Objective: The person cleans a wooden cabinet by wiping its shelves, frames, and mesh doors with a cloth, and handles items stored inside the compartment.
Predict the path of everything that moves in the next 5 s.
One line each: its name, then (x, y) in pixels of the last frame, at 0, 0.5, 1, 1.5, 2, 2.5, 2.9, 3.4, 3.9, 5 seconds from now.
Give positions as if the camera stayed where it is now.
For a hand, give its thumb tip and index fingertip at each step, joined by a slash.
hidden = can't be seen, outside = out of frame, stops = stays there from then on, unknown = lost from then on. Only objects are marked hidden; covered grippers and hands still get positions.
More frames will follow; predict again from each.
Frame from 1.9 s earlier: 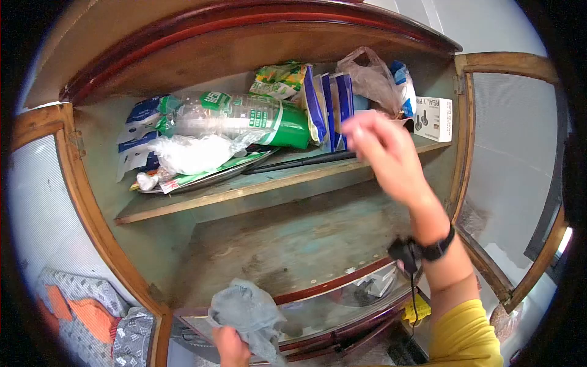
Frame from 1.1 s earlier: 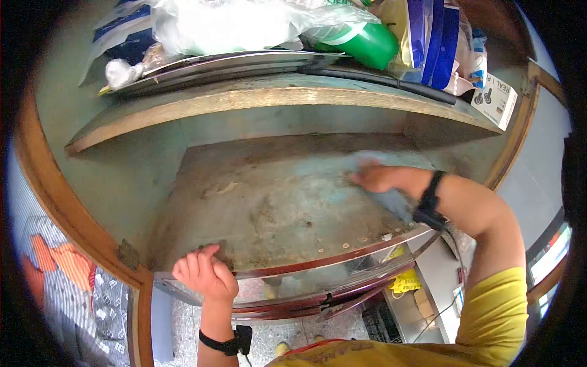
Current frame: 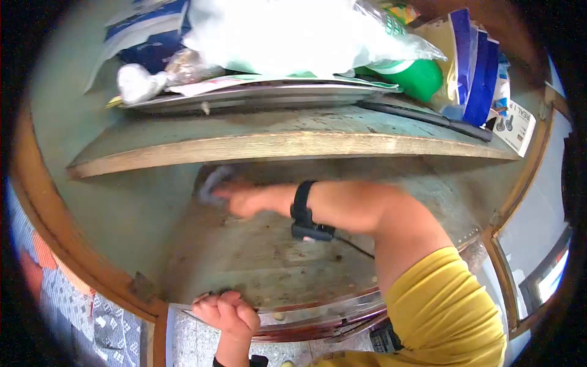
grey-blue cloth: (216, 183) (233, 164) (199, 289) (209, 278) (434, 203) (429, 197) (422, 197) (413, 197) (420, 175) (202, 156)
left hand: (237, 302)/(235, 298) (238, 302)/(236, 298) (251, 304)/(244, 306) (199, 316)/(189, 309) (254, 292)/(254, 282) (259, 294)/(245, 288) (271, 290)/(261, 283) (284, 292)/(267, 283) (235, 309)/(218, 288) (262, 296)/(259, 288)
right hand: (232, 204)/(220, 194) (242, 177)/(241, 172) (242, 292)/(215, 305) (244, 295)/(216, 292) (434, 228)/(429, 215) (429, 219)/(427, 211) (392, 161)/(391, 158) (395, 181)/(385, 177) (431, 164)/(430, 161) (213, 116)/(215, 112)

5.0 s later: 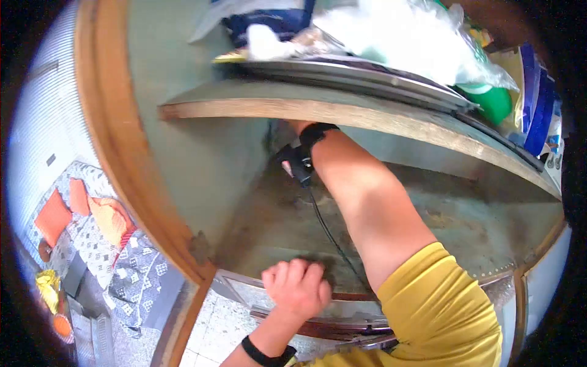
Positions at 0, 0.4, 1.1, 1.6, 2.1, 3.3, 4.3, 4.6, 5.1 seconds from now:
grey-blue cloth: (278, 136) (208, 167) (211, 188) (198, 210) (308, 277) (450, 264) (481, 205) (506, 210) (556, 222)
left hand: (318, 279)/(317, 270) (318, 277)/(313, 269) (320, 278)/(317, 264) (321, 286)/(312, 278) (275, 339)/(279, 341) (420, 289)/(440, 267) (486, 199)/(483, 183) (497, 156)/(493, 155) (551, 234)/(558, 218)
right hand: (295, 100)/(297, 97) (203, 145)/(200, 143) (214, 238)/(224, 220) (221, 262)/(219, 239) (339, 300)/(322, 290) (499, 266)/(499, 261) (503, 268)/(504, 261) stops

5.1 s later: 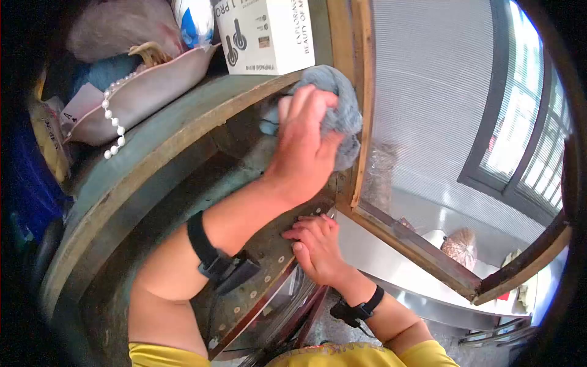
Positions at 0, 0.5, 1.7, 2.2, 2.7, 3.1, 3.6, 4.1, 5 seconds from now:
grey-blue cloth: (330, 110) (312, 189) (262, 252) outside outside outside (317, 217) (339, 231) (428, 283)
wood-framed mesh door with bamboo pattern: (449, 138) (449, 138) (430, 172) (431, 189) (441, 169) (465, 162) (457, 162) (462, 160) (466, 177)
left hand: (338, 134)/(331, 98) (302, 210)/(320, 194) (283, 293)/(284, 272) outside outside (233, 355)/(218, 357) (341, 233)/(338, 219) (374, 229)/(338, 221) (447, 290)/(438, 276)
right hand: (295, 245)/(288, 234) (316, 270)/(321, 261) (451, 262)/(427, 262) (447, 257)/(419, 261) (447, 267)/(414, 273) (453, 257)/(423, 258) (457, 253)/(423, 248) (471, 263)/(446, 248) (461, 265)/(453, 252)

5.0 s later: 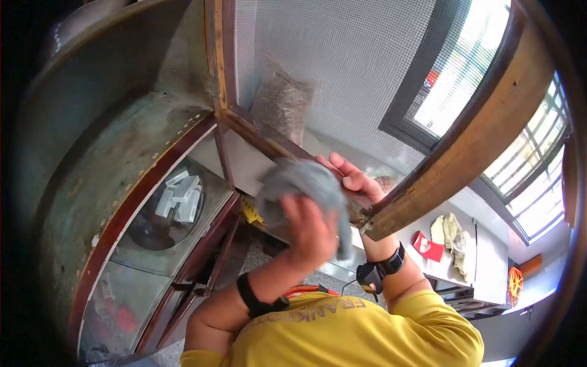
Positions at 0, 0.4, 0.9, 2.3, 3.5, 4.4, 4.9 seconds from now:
grey-blue cloth: (301, 193) (283, 172) (255, 185) (218, 113) (173, 181) (175, 185) (211, 131)
wood-framed mesh door with bamboo pattern: (353, 87) (342, 86) (323, 76) (79, 104) (77, 131) (76, 117) (80, 119)
left hand: (331, 209)/(312, 185) (313, 190)/(310, 174) (286, 195)/(275, 179) (100, 269)/(76, 261) (121, 294)/(81, 282) (117, 294)/(84, 279) (123, 300)/(87, 285)
right hand: (348, 181)/(334, 162) (356, 178)/(345, 158) (354, 183)/(331, 171) (221, 118)/(230, 87) (185, 199)/(163, 184) (193, 202)/(165, 183) (225, 128)/(219, 115)

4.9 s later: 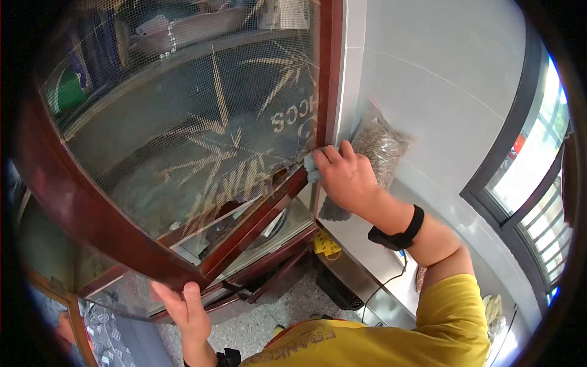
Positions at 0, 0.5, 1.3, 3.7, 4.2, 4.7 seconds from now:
grey-blue cloth: (316, 172) (317, 167) outside hidden hidden hidden
wood-framed mesh door with bamboo pattern: (194, 124) (175, 120) (149, 10) hidden hidden hidden
left hand: (189, 286)/(154, 260) (197, 293)/(161, 269) (197, 288)/(163, 263) unknown
right hand: (329, 172)/(326, 159) (327, 177)/(321, 155) outside unknown

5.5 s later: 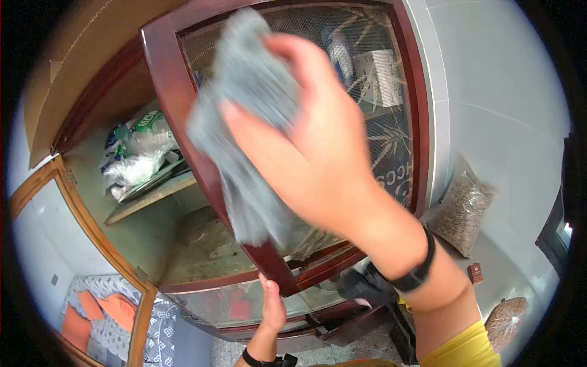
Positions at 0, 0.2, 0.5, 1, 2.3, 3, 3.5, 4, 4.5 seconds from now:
grey-blue cloth: (246, 115) (188, 89) (276, 247) (306, 116) (313, 318) (107, 287) (55, 177) (76, 198) (80, 205)
wood-framed mesh door with bamboo pattern: (353, 128) (315, 140) (316, 112) (301, 102) (208, 213) (208, 213) (208, 213) (208, 213) hidden
wood-framed plain mesh door: (78, 271) (78, 271) (78, 271) (78, 271) (78, 271) hidden hidden (35, 237) hidden
left hand: (265, 281)/(264, 262) (266, 281)/(265, 261) (269, 273)/(265, 255) (293, 275)/(266, 254) outside unknown
right hand: (235, 122)/(261, 75) (183, 137)/(207, 91) (276, 260)/(276, 232) (306, 143)/(311, 83) (320, 315)/(309, 280) (102, 269)/(102, 256) (54, 181)/(57, 169) (75, 195)/(84, 192) (71, 191)/(77, 187)

